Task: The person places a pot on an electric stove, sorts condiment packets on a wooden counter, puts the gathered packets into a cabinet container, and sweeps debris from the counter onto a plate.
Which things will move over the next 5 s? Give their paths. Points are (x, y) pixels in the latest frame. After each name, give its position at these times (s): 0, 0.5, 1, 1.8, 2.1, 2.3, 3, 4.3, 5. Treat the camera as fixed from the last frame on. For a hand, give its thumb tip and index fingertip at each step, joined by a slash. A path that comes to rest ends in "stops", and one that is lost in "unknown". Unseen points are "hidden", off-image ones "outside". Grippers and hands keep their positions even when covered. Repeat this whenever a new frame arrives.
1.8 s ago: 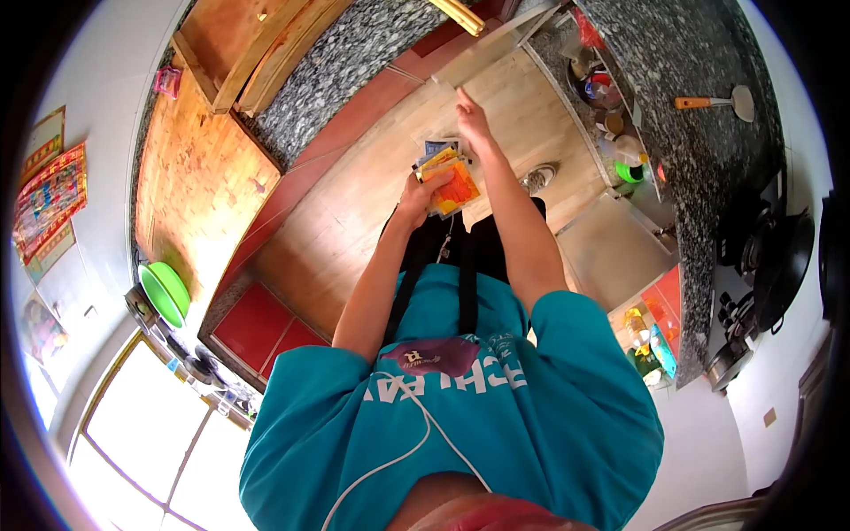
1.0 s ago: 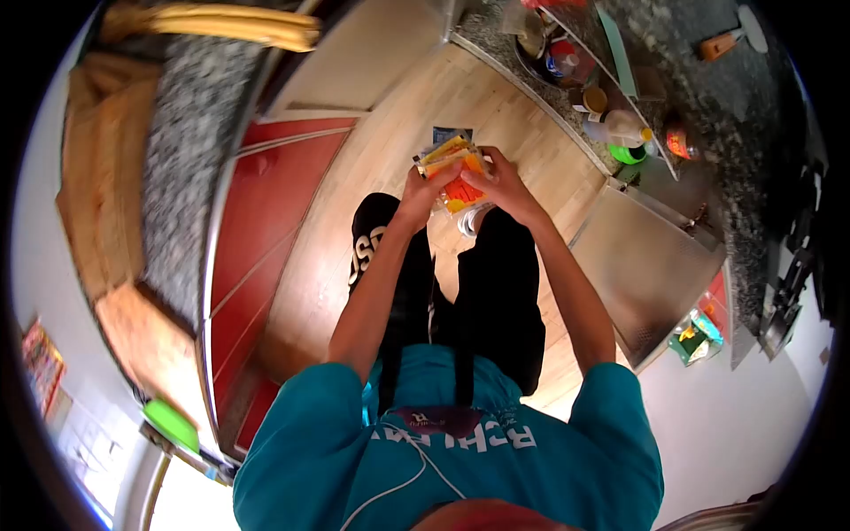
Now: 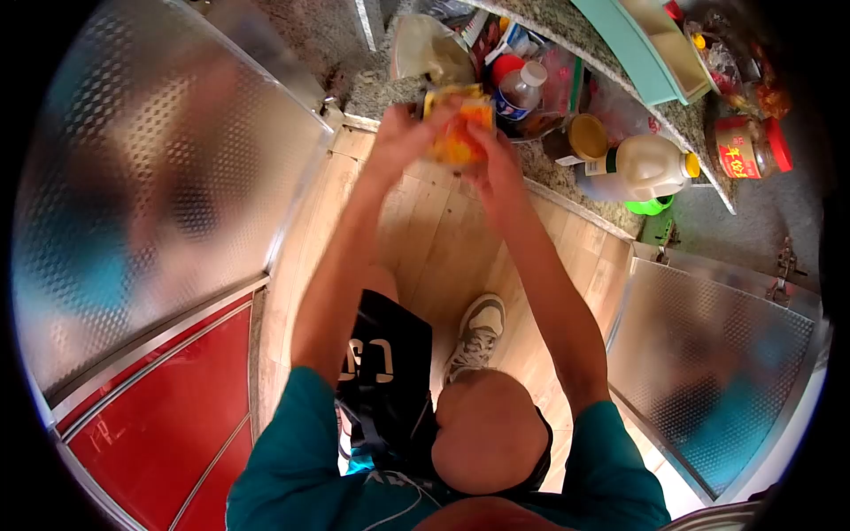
bunch of yellow and orange condiment packets: (458, 126) (486, 117) (491, 112) (510, 108) (525, 99) (523, 103) (507, 115) hidden (500, 115)
clear plastic bottle with blue label: (519, 92) (519, 92) (519, 92) (519, 92) (571, 94) (551, 81) (530, 81) stops
left hand: (457, 103)/(447, 104) (481, 92)/(475, 98) (466, 100)/(465, 85) (516, 115)/(499, 74) (519, 107)/(509, 73) (524, 112)/(515, 76) (502, 112)/(494, 81) (641, 32)/(641, 43) (441, 131)/(443, 125)
right hand: (473, 126)/(469, 121) (501, 106)/(486, 112) (514, 117)/(508, 122) (535, 146)/(553, 136) (544, 111)/(555, 106) (530, 116)/(560, 102) (512, 156)/(529, 133) (695, 112)/(670, 107) (502, 151)/(496, 145)

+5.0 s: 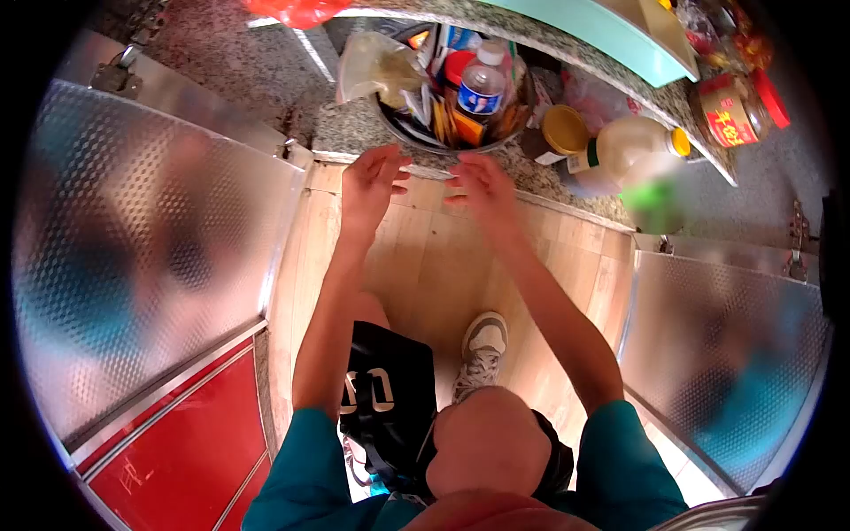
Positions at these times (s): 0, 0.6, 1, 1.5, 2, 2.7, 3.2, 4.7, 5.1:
red cabinet door with metal backing: (157, 252) (157, 252) (157, 252) (157, 252) (157, 252) (157, 252) (136, 256) (37, 209) (37, 209)
red cabinet door with metal backing: (724, 358) (724, 358) (724, 358) (724, 358) (759, 379) (785, 405) hidden hidden hidden
left hand: (396, 157)/(400, 149) (398, 172)/(401, 156) (349, 336)/(359, 303) unknown
right hand: (465, 165)/(459, 160) (466, 180)/(459, 173) (535, 319)/(517, 310) unknown

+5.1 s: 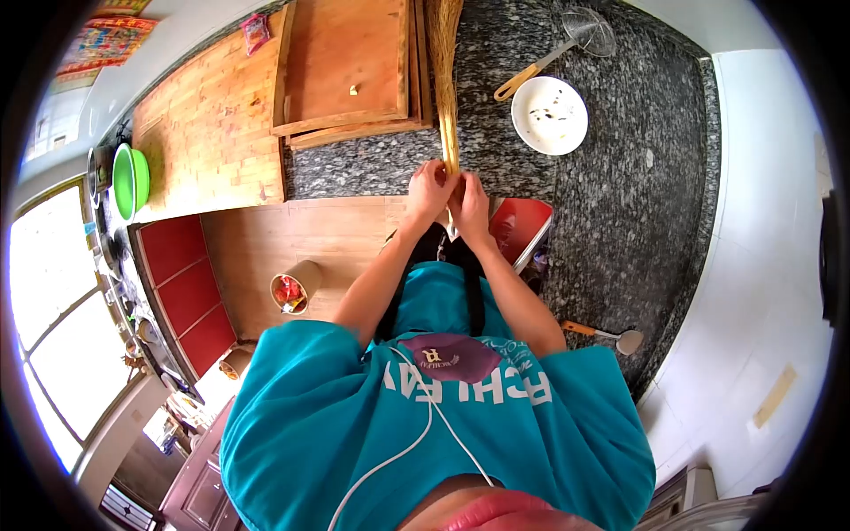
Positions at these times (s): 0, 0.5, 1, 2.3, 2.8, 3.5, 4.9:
pink condiment packet: (255, 33) (255, 33) (255, 33) (255, 33) (255, 33) (255, 33) (283, 168)
white plate: (550, 115) (550, 115) (550, 115) (305, 190) (259, 161) (239, 141) (244, 141)
straw hand broom: (446, 100) (478, 83) (469, 77) (465, 92) stops
left hand: (456, 174)/(444, 170) (450, 156)/(439, 143) (451, 161)/(449, 148) (280, 230)/(285, 231) (243, 197)/(249, 199) (204, 131)/(209, 137) (266, 162)/(272, 162)
right hand: (451, 189)/(461, 177) (442, 166)/(449, 157) (531, 141)/(519, 144) (319, 216)/(320, 216) (274, 175)/(276, 176) (239, 122)/(248, 124) (259, 199)/(266, 198)

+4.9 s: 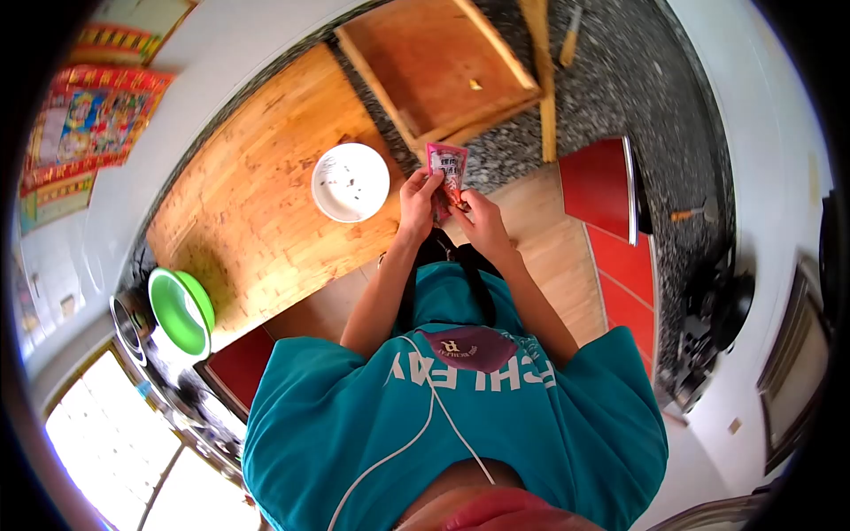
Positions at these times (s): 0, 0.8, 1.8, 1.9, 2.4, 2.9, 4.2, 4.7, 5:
pink condiment packet: (446, 177) (610, 246) (611, 243) (605, 245) (587, 225) (590, 219) (623, 254) (594, 301) (602, 314)
red cabinet door with metal backing: (598, 186) (598, 186) (606, 196) (602, 193) (562, 149) stops
red cabinet door with metal backing: (622, 263) (622, 263) (622, 263) (622, 263) (622, 263) (622, 263) (614, 239) (605, 296) (610, 311)
left hand: (437, 171)/(441, 170) (613, 237)/(615, 241) (608, 235)/(610, 235) (601, 237)/(603, 237) (588, 220)/(589, 219) (590, 210)/(589, 210) (617, 245)/(622, 229) (577, 298)/(585, 294) (583, 310)/(591, 308)
right hand: (455, 208)/(463, 203) (624, 252)/(625, 248) (613, 249)/(617, 238) (608, 249)/(614, 237) (577, 229)/(570, 224) (589, 223)/(581, 221) (622, 256)/(616, 253) (575, 297)/(573, 295) (583, 312)/(579, 309)

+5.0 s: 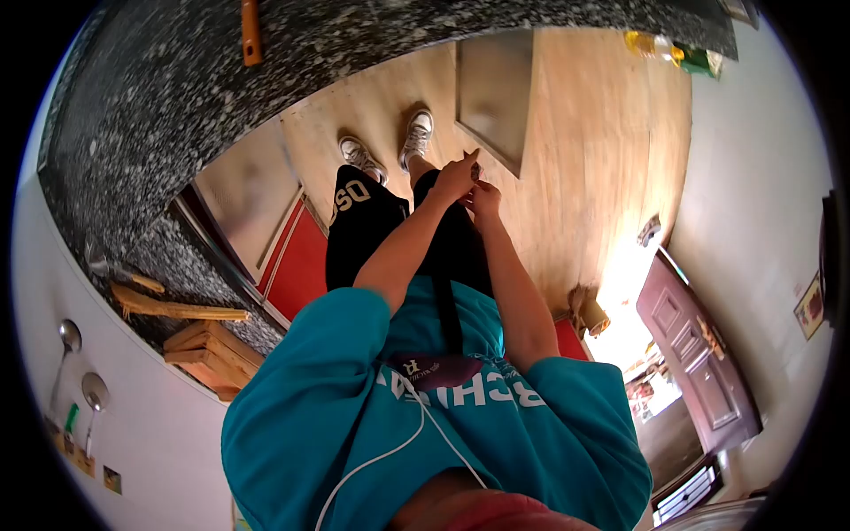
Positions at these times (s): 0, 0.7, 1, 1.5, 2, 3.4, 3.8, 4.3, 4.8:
pink condiment packet: (474, 179) (356, 182) (344, 169) (328, 101) (300, 69) (315, 63) stops
red cabinet door with metal backing: (494, 96) (494, 96) (494, 96) (494, 96) (494, 96) (494, 96) (494, 96) (552, 97) (560, 104)
left hand: (473, 176)/(479, 149) (352, 187)/(329, 175) (338, 173)/(338, 163) (325, 107)/(322, 100) (309, 73)/(311, 73) (330, 128)/(326, 122) (404, 216)/(406, 202) (525, 194)/(525, 181) (522, 175)/(516, 162)
right hand: (472, 184)/(468, 181) (360, 183)/(362, 180) (351, 164)/(353, 160) (332, 95)/(330, 94) (330, 74)/(330, 64) (352, 108)/(350, 99) (402, 196)/(401, 189) (552, 175)/(571, 154) (549, 160)/(558, 147)

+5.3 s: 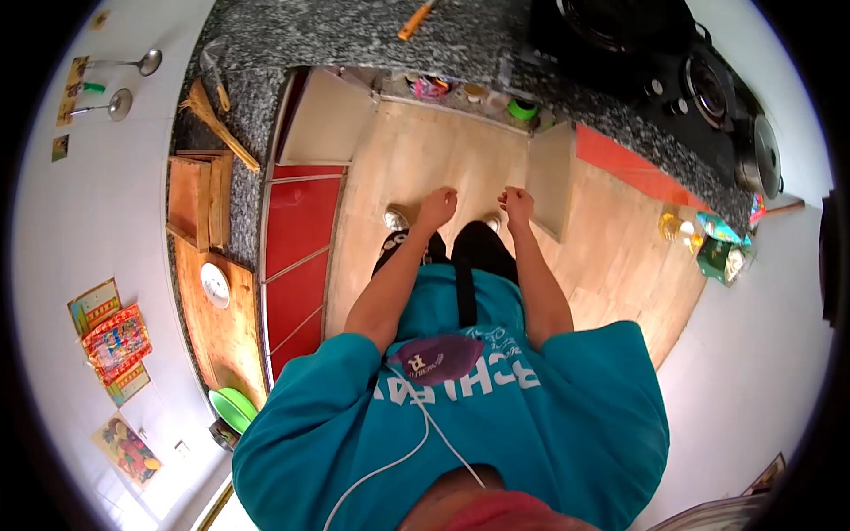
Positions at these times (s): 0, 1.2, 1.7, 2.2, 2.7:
red cabinet door with metal backing: (327, 119) (327, 119) (327, 119) (311, 119) (339, 106)
left hand: (454, 195)/(454, 190) (397, 185)/(396, 179) (297, 172)/(287, 161) (289, 161)/(279, 155) (352, 169)/(355, 162)
right hand: (507, 187)/(505, 189) (409, 191)/(409, 196) (313, 175)/(311, 174) (314, 166)/(318, 167) (355, 167)/(357, 170)

